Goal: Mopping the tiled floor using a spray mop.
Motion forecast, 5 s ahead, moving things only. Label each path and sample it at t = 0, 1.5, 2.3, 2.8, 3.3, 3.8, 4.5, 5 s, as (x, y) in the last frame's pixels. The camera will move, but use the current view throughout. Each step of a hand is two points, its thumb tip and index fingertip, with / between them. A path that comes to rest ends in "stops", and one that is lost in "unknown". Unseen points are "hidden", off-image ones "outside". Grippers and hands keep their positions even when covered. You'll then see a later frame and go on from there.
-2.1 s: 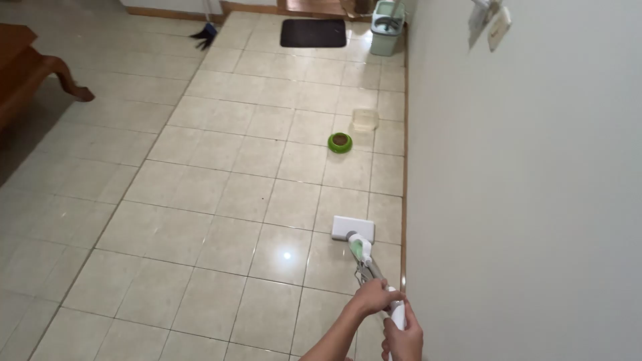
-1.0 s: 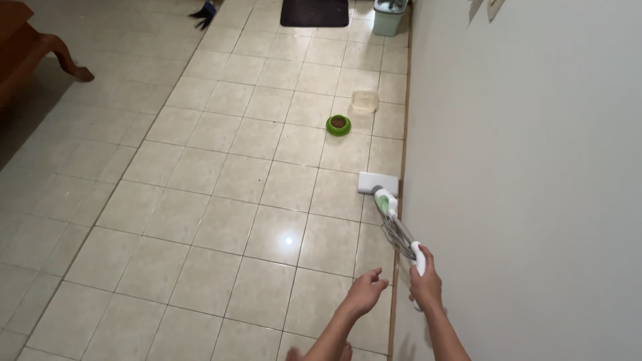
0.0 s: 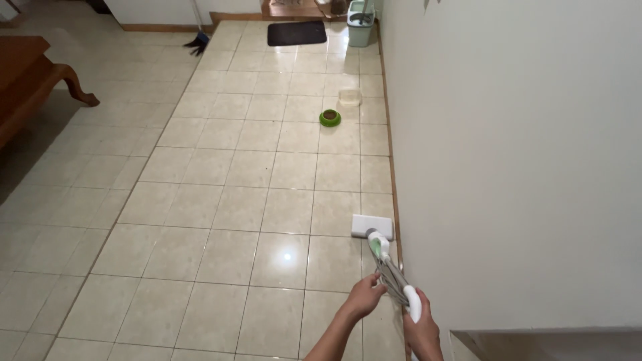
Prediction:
white and green spray mop: (380, 250) (334, 197) (305, 185) (306, 131) (303, 193) (293, 347) outside (353, 299)
left hand: (385, 286)/(377, 273) (328, 222)/(322, 211) (302, 232)/(299, 224) (284, 184)/(281, 180) (290, 247)/(287, 235) outside outside (348, 360)/(341, 345)
right hand: (407, 311)/(420, 287) (341, 247)/(352, 227) (315, 238)/(329, 221) (314, 162)/(329, 148) (320, 227)/(327, 211) outside outside (369, 356)/(381, 328)

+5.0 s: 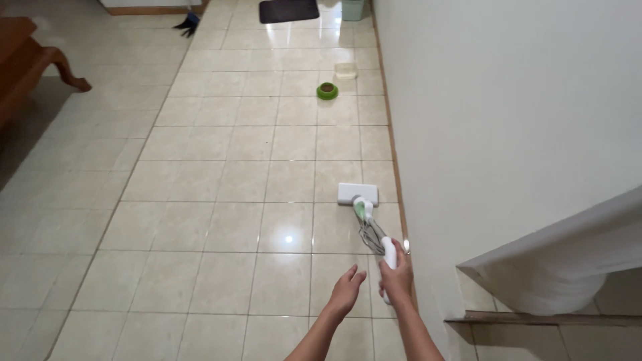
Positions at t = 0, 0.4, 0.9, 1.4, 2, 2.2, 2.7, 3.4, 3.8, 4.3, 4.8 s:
white and green spray mop: (365, 215) (404, 247) (418, 189) (387, 98) (392, 132) (403, 169) (422, 296) outside outside outside outside
left hand: (363, 272)/(355, 265) (413, 273)/(401, 264) (421, 231)/(410, 226) (381, 153)/(373, 154) (388, 184)/(379, 181) (402, 222)/(391, 216) outside/(421, 347) outside outside outside outside
right hand: (383, 261)/(393, 238) (452, 312)/(460, 285) (444, 221)/(447, 199) (400, 120)/(410, 113) (412, 166)/(421, 154) (426, 210)/(438, 193) outside/(469, 331) outside outside outside outside

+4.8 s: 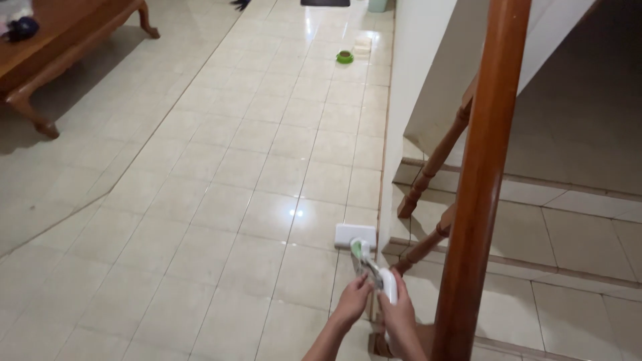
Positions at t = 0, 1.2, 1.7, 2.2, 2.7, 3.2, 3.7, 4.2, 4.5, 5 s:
white and green spray mop: (361, 254) outside (287, 292) (276, 249) (193, 351) (216, 282) (256, 180) (279, 104) (294, 67) (317, 24)
left hand: (371, 282)/(367, 272) outside outside/(283, 357) (244, 327)/(245, 317) outside (205, 343)/(215, 331) (243, 208)/(248, 207) (263, 114)/(266, 117) (288, 89)/(290, 93) (307, 43)/(307, 51)
right hand: (381, 294)/(394, 270) outside (304, 338)/(316, 307) (275, 297)/(297, 272) outside (215, 344)/(242, 316) (258, 215)/(278, 201) (282, 119)/(300, 113) (294, 85)/(309, 83) (320, 40)/(328, 38)

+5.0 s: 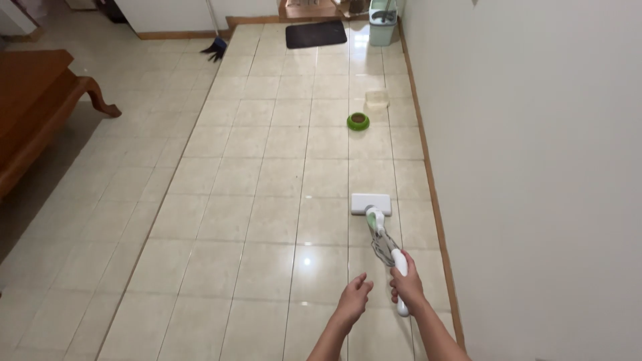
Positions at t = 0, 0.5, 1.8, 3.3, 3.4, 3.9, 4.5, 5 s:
white and green spray mop: (376, 224) (366, 133) (451, 127) (464, 240) (466, 254) (458, 204) (423, 141) (405, 141)
left hand: (371, 283)/(365, 274) (361, 177)/(358, 177) (447, 160)/(438, 162) (467, 274)/(454, 266) (475, 279)/(462, 270) (462, 248)/(451, 244) (424, 187)/(413, 188) (415, 189)/(405, 190)
right hand: (392, 269)/(401, 250) (380, 166)/(385, 157) (480, 152)/(487, 145) (488, 273)/(490, 293) (497, 288)/(499, 307) (489, 244)/(492, 256) (433, 158)/(439, 169) (421, 157)/(428, 169)

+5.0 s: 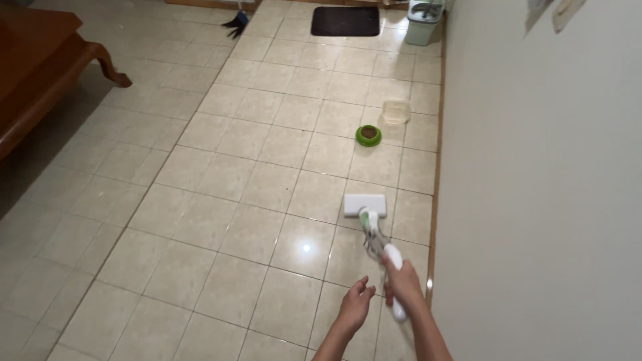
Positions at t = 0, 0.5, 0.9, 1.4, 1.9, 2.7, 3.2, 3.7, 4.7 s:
white and green spray mop: (370, 225) (338, 224) (298, 321) outside (349, 305) (379, 325) outside (391, 359) outside
left hand: (372, 287)/(364, 277) (317, 297)/(312, 285) outside/(284, 351) outside (356, 325)/(363, 332) outside outside outside outside
right hand: (384, 255)/(392, 269) (345, 254)/(347, 273) outside outside (349, 346)/(365, 321) outside/(408, 357) outside outside outside

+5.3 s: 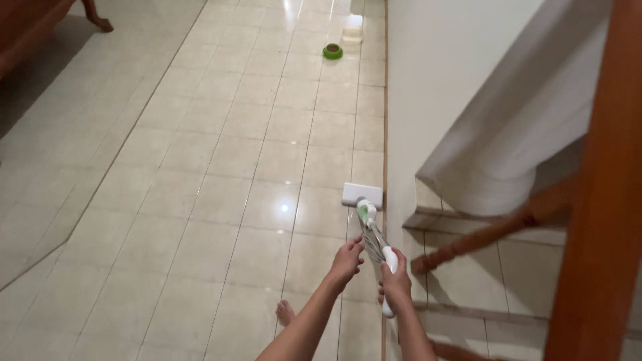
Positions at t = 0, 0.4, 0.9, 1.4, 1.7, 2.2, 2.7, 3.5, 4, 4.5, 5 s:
white and green spray mop: (367, 216) (373, 307) outside (369, 228) (350, 201) (316, 159) (313, 104) (308, 70) (279, 158) (277, 274) (278, 264)
left hand: (361, 244)/(362, 237) (365, 346)/(362, 329) outside (349, 288)/(347, 277) (325, 244)/(324, 237) (290, 186)/(293, 186) (292, 128)/(295, 132) (276, 112)/(275, 115) (267, 200)/(269, 196) (297, 311)/(299, 297) (260, 348)/(263, 331)
right hand: (384, 262)/(394, 249) outside/(401, 344) outside (388, 280)/(389, 282) (362, 241)/(363, 247) (334, 207)/(337, 211) (332, 145)/(334, 148) (318, 102)/(326, 89) (288, 206)/(299, 184) (297, 332)/(309, 299) (289, 310)/(302, 284)

